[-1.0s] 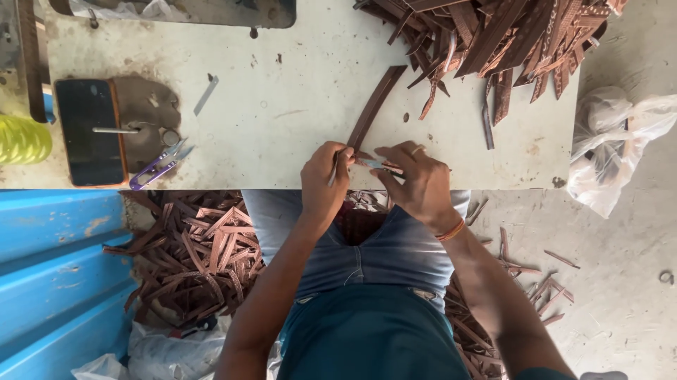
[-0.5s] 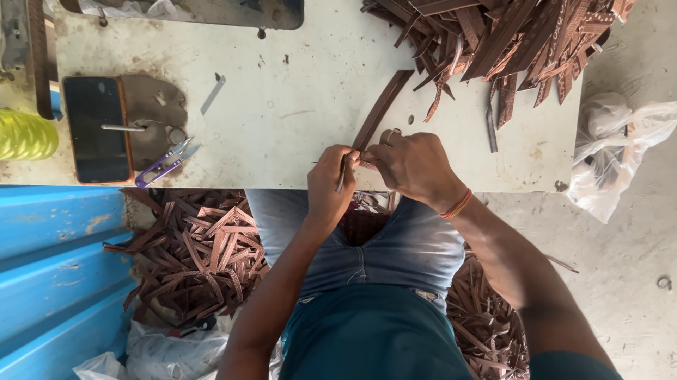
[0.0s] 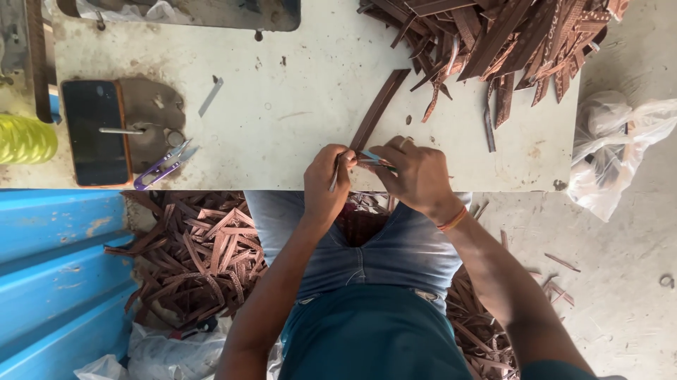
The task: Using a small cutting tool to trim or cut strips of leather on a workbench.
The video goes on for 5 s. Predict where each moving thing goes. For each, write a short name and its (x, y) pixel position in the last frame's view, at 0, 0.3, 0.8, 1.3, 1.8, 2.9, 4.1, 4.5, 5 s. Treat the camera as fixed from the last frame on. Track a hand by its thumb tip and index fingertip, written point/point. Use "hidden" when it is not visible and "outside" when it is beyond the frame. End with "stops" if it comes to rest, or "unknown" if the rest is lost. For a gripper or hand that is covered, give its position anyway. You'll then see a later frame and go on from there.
brown V-shaped leather strip: (366, 129) (367, 129) (372, 135) (372, 131) (379, 141) hidden hidden hidden hidden
brown V-shaped leather strip: hidden hidden hidden hidden hidden hidden (377, 147) (368, 136) (360, 143)
dark-handled thread snips: (379, 160) (384, 162) (391, 165) (374, 160) (382, 176) outside (405, 169) (397, 173) (397, 167)
thin metal blade tool: (334, 174) (331, 174) (320, 170) (335, 178) (334, 155) (341, 202) (327, 170) hidden hidden
left hand: (347, 152)/(348, 155) (348, 152)/(349, 155) (338, 150)/(339, 153) (342, 154)/(343, 153) (313, 148)/(316, 147) (369, 212)/(364, 214) (372, 180)/(365, 170) (368, 166)/(362, 156) (352, 188)/(357, 172)
right hand: (369, 166)/(375, 152) (374, 164)/(377, 160) (384, 171)/(395, 159) (366, 165)/(370, 154) (374, 178)/(386, 165) outside (395, 171)/(401, 157) (381, 170)/(387, 164) (389, 168)/(394, 159)

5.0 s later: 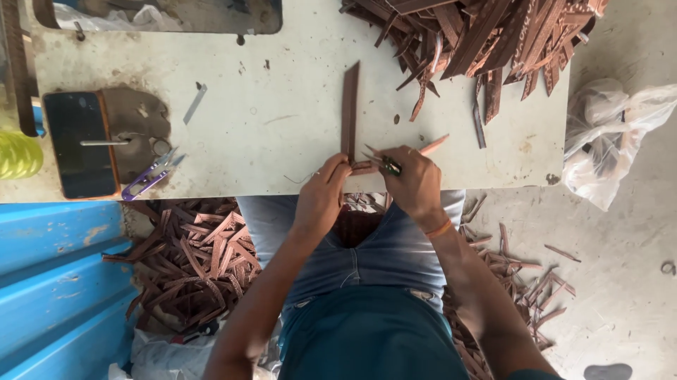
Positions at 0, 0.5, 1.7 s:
left hand: (342, 186)/(347, 169) (351, 172)/(350, 160) (353, 162)/(353, 158)

